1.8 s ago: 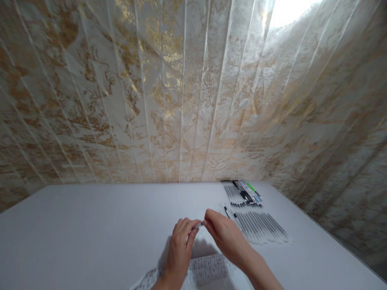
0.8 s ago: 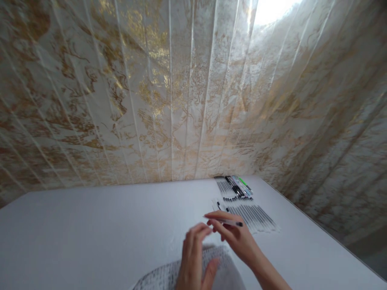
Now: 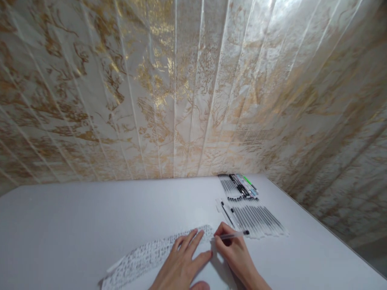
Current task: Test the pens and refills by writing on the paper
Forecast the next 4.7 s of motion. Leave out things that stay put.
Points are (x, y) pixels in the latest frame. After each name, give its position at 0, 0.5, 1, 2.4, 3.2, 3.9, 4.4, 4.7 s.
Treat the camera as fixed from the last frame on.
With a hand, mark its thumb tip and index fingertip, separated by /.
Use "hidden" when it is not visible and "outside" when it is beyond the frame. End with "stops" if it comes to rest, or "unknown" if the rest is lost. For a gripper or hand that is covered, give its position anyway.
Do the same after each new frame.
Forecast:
sheet of paper with handwriting: (164, 264) (164, 268) (164, 268) (181, 257) (181, 257) (181, 257) (188, 258) (185, 260)
clear pen with black end: (231, 235) (230, 237) (230, 237) (261, 231) (241, 225) (275, 190) (275, 218) (273, 218)
clear pen cap: hidden hidden hidden hidden (214, 224) (271, 203) hidden hidden
left hand: (208, 289)/(211, 254) outside/(212, 254) outside/(213, 255) (219, 213)/(218, 207) (217, 228)/(219, 227) (207, 260)/(212, 233) outside/(217, 251) (217, 279)/(219, 252)
right hand: (217, 238)/(220, 244) (216, 239)/(220, 245) (217, 239)/(220, 245) (242, 217)/(239, 217) (228, 225)/(224, 225) (270, 201)/(264, 195) (278, 215)/(271, 211) (277, 214)/(271, 210)

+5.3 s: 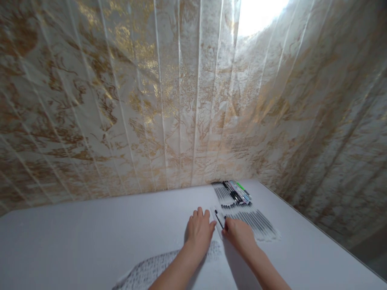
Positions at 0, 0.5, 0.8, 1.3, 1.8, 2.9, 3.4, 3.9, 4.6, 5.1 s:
clear pen barrel: (213, 219) (212, 218) (211, 217) (193, 224) (184, 230) (179, 233) (179, 231) (174, 225) (176, 226) (179, 228)
black ink refill: (220, 222) (210, 218) (221, 206) (224, 203) (198, 215) hidden hidden hidden hidden hidden
black pen end plug: (216, 211) (216, 211) (216, 211) hidden hidden (212, 213) (194, 225) (186, 212) (187, 218) (189, 222)
left hand: (213, 223)/(209, 218) (205, 215)/(200, 212) (210, 214)/(205, 209) (193, 227)/(195, 229) (187, 233)/(188, 236) (180, 235)/(182, 235) (178, 233)/(181, 232) (172, 229)/(173, 226) (173, 230)/(176, 229) (176, 232)/(178, 232)
right hand: (228, 230)/(226, 231) (219, 222)/(217, 225) (227, 213)/(227, 216) (214, 211)/(214, 210) (212, 216)/(205, 208) (216, 215)/(214, 213) (204, 224)/(198, 226) (189, 214)/(184, 213) (188, 219)/(189, 219) (192, 223)/(191, 228)

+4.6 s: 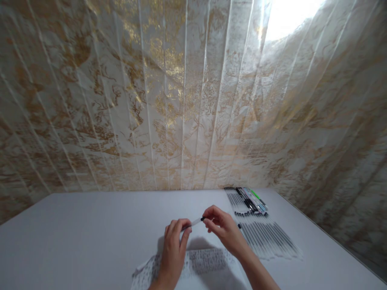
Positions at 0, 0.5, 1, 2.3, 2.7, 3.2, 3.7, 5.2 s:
sheet of paper with handwriting: (192, 272) (192, 272) (192, 272) (192, 272) (192, 272) (192, 272) (183, 279) (183, 278)
clear pen barrel: (191, 225) (194, 227) (195, 228) (207, 232) (257, 243) (257, 255) (256, 262) (234, 249)
black pen end plug: (203, 219) (205, 223) hidden (221, 222) (277, 235) (276, 254) (276, 261) (256, 244)
left hand: (188, 228)/(191, 229) (190, 231)/(193, 231) (192, 231)/(194, 231) (208, 233)/(210, 232) (231, 227)/(238, 225) (225, 227)/(224, 229) (210, 279)/(223, 278) (201, 245)/(202, 236)
right hand: (204, 220)/(205, 220) (208, 224)/(207, 229) (206, 219)/(208, 227) (216, 232)/(215, 236) (245, 243)/(246, 248) (240, 257)/(239, 261) (237, 261)/(240, 271) (214, 253)/(216, 258)

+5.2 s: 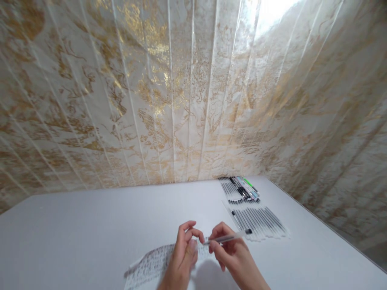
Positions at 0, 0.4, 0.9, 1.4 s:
clear pen barrel: (228, 238) (218, 238) (218, 253) (209, 256)
black pen end plug: (249, 231) (238, 228) (241, 267) (223, 269)
clear pen cap: hidden (192, 251) (187, 237) (192, 241)
left hand: (195, 237)/(196, 227) (191, 236)/(191, 226) (188, 230)/(187, 224) (192, 231)/(198, 231)
right hand: (208, 243)/(210, 248) (201, 243)/(205, 247) (206, 250)/(200, 249) (201, 254)/(193, 251)

